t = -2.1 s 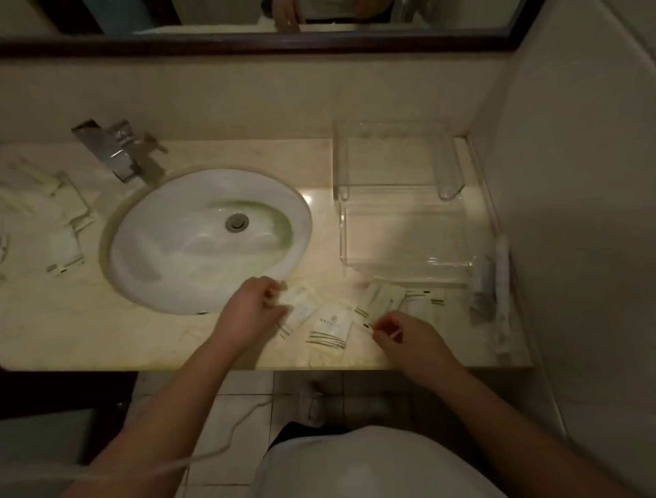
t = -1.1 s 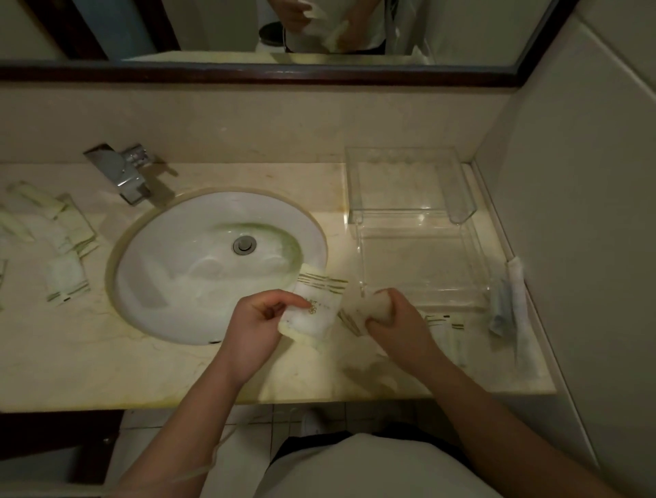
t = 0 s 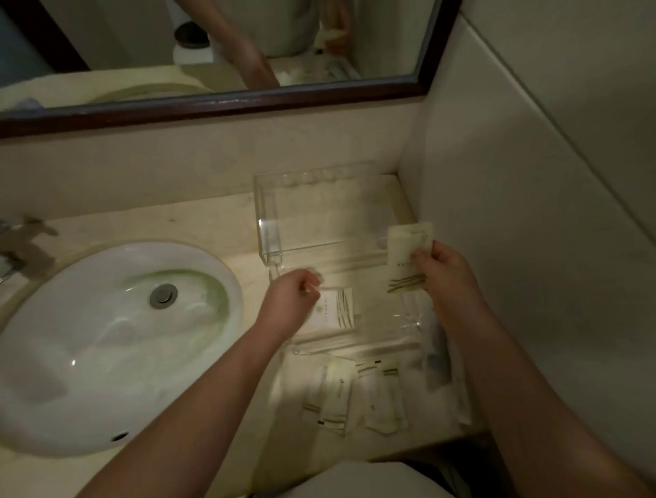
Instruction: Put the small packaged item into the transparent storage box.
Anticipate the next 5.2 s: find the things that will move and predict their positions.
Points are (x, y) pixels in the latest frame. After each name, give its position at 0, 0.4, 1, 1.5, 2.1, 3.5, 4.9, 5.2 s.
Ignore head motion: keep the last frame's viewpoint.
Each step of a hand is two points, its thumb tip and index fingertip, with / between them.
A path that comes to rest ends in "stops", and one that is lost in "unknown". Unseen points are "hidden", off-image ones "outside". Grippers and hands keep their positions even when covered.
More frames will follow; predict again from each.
small white striped sachet: (408, 257) (371, 303) (360, 307) (374, 305) stops
small cream striped sachet: (330, 393) (330, 393) (330, 393) (336, 411) (300, 340) (314, 274) (318, 281) (318, 281)
small cream striped sachet: (382, 395) (382, 395) (382, 395) (373, 392) (366, 327) (365, 268) (359, 275) (359, 275)
razor in translucent packet: (436, 351) (436, 351) (436, 351) (436, 351) (436, 351) (436, 351) (438, 332) (427, 324)
long white toothbrush packet: (460, 385) (460, 385) (460, 385) (460, 385) (460, 385) (460, 385) (470, 345) (474, 342)
left hand: (312, 291)/(318, 287) (338, 328)/(341, 316) (332, 350)/(342, 347) (324, 398)/(346, 358) (289, 334)/(296, 331) (314, 291)/(298, 270) (450, 359)/(435, 359) (423, 355)/(418, 354)
right hand: (412, 249)/(401, 249) (378, 285)/(369, 284) (365, 307)/(369, 297) (373, 407)/(370, 357) (368, 351)/(374, 344) (386, 257)/(371, 256) (456, 376)/(463, 376) (463, 373)/(461, 363)

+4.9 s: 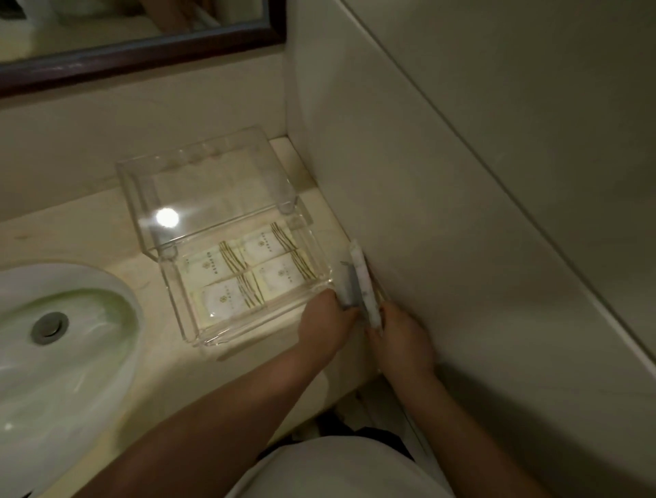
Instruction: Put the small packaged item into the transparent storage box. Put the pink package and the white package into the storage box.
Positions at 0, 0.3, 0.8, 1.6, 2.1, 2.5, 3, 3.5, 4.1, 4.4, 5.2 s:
razor in translucent packet: (345, 283) (333, 279) (240, 293) (249, 292) stops
long white toothbrush packet: (366, 287) (367, 284) (264, 255) (196, 248) (214, 243) (238, 236) (230, 237) hidden hidden hidden hidden
left hand: (360, 306)/(347, 309) (334, 309)/(330, 310) (215, 306)/(219, 309) (214, 293)/(216, 298) (188, 258)/(173, 236) (201, 274)/(211, 258) (202, 270)/(209, 266) (123, 314)/(129, 293) outside outside outside
right hand: (369, 319)/(378, 317) (373, 315)/(372, 307) (315, 280)/(313, 280) (255, 234)/(253, 241) (263, 225)/(255, 232) (282, 238)/(281, 219) (267, 229)/(268, 222) (164, 270)/(161, 256) outside outside outside

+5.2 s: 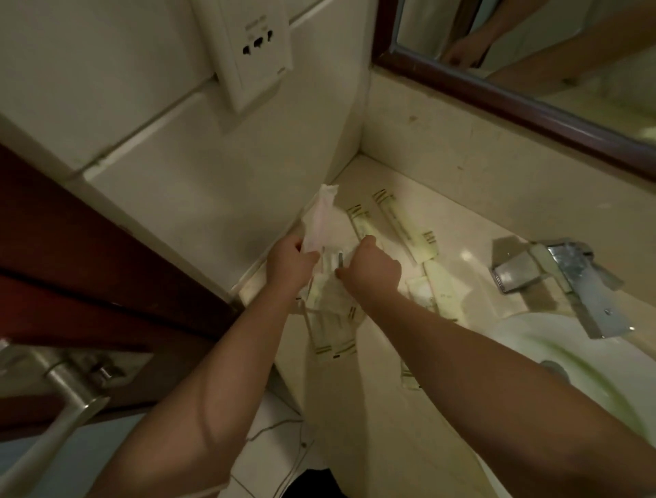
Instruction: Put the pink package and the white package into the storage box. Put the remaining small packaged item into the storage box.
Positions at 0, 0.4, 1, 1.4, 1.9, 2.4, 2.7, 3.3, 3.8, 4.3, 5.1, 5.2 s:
long pink packet: (317, 226) (352, 197) outside outside outside outside outside outside outside stops
white packet with dark label: (337, 261) (421, 236) outside outside outside outside outside outside outside outside stops
left hand: (315, 253)/(312, 252) (345, 232)/(344, 242) outside outside outside outside outside outside outside outside (337, 338)/(331, 320) (340, 330)/(312, 314)
right hand: (339, 266)/(362, 253) (429, 242)/(438, 252) outside outside outside outside outside outside outside outside (429, 361)/(453, 343) (416, 358)/(448, 339)

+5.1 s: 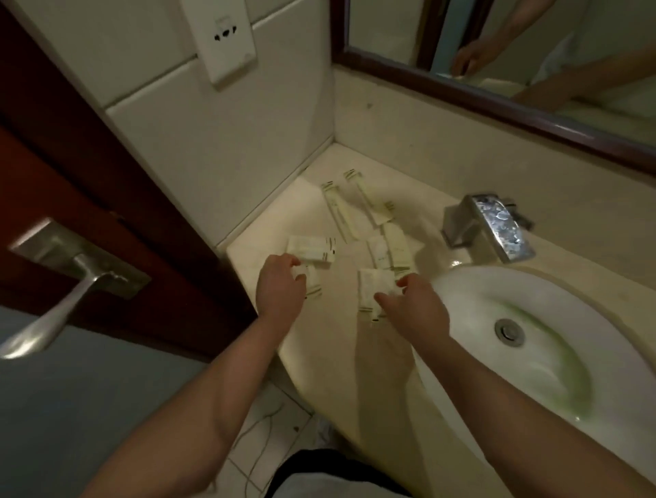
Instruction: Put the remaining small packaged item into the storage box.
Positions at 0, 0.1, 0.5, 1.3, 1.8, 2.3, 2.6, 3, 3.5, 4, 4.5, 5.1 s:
small cream striped sachet: (309, 280) (309, 280) (295, 271) (422, 330) outside outside outside outside outside outside outside outside
small white striped sachet: (375, 292) (375, 292) (375, 287) (478, 356) outside outside outside outside outside outside outside outside
left hand: (300, 274)/(296, 262) (305, 272)/(283, 260) (300, 279)/(286, 267) (422, 342)/(428, 324) outside outside outside outside outside outside outside outside
right hand: (376, 292)/(400, 282) (367, 292)/(398, 280) (369, 294)/(393, 273) (490, 372)/(485, 360) outside outside outside outside outside outside outside outside

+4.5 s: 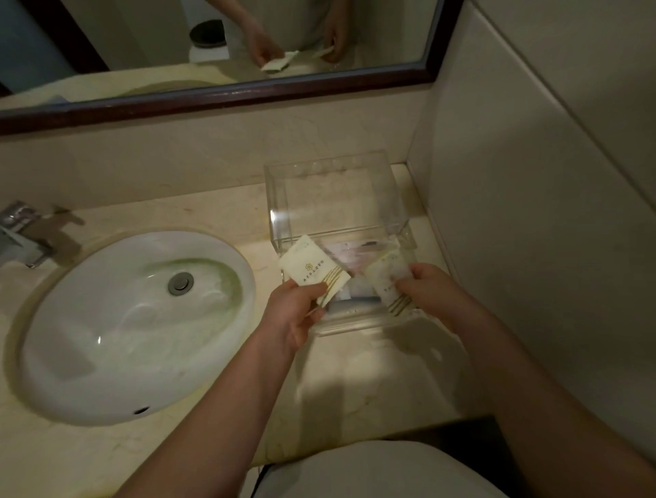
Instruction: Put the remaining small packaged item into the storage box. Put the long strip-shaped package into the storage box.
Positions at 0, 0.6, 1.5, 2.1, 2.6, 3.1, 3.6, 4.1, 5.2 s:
small cream striped sachet: (314, 270) (323, 286) (337, 292) hidden hidden hidden hidden hidden (338, 296)
small white striped sachet: (391, 279) (384, 289) (366, 293) hidden hidden hidden hidden hidden (372, 293)
small cream striped sachet: outside outside outside outside outside outside outside outside (122, 319)
small white striped sachet: outside outside outside outside outside outside outside outside (202, 325)
left hand: (326, 291)/(323, 278) (339, 306)/(347, 308) (343, 309)/(337, 276) (328, 313)/(331, 288) (63, 354)/(65, 329) outside outside outside (115, 337)/(117, 330)
right hand: (396, 285)/(385, 277) (393, 280)/(381, 274) (370, 299)/(373, 282) (346, 297)/(351, 282) (153, 318)/(150, 298) outside outside outside (179, 345)/(191, 331)

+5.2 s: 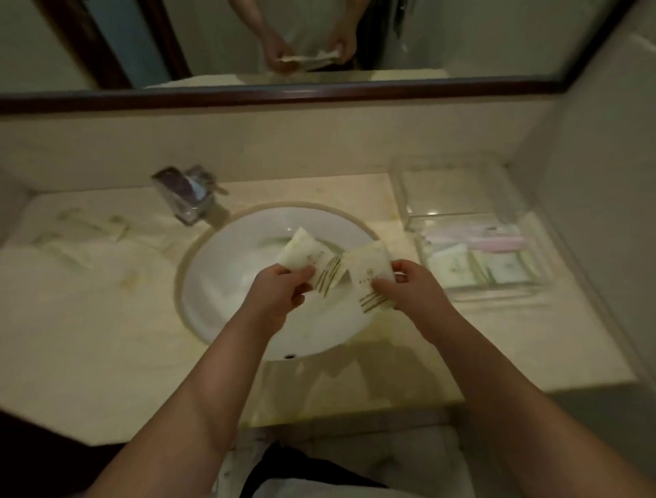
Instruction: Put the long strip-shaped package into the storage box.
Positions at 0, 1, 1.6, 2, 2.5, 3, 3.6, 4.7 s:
small cream striped sachet: (312, 261) (450, 235) (466, 227) (451, 233) hidden hidden hidden hidden
small white striped sachet: (371, 275) (501, 238) (488, 237) (478, 240) hidden hidden hidden hidden
long cream strip packet: (62, 252) (62, 252) (62, 252) (62, 252) (62, 252) (62, 252) (51, 238) (39, 239)
left hand: (313, 273)/(311, 268) (458, 246)/(446, 249) (466, 245)/(463, 236) (482, 253)/(469, 233) (394, 243)/(373, 226) (125, 283)/(124, 267) (83, 252)/(50, 256) (43, 253)/(63, 249)
right hand: (373, 282)/(376, 275) (520, 232)/(520, 226) (506, 234)/(512, 215) (494, 249)/(484, 234) (417, 234)/(406, 222) (178, 257)/(180, 235) (137, 243)/(150, 229) (100, 237)/(120, 232)

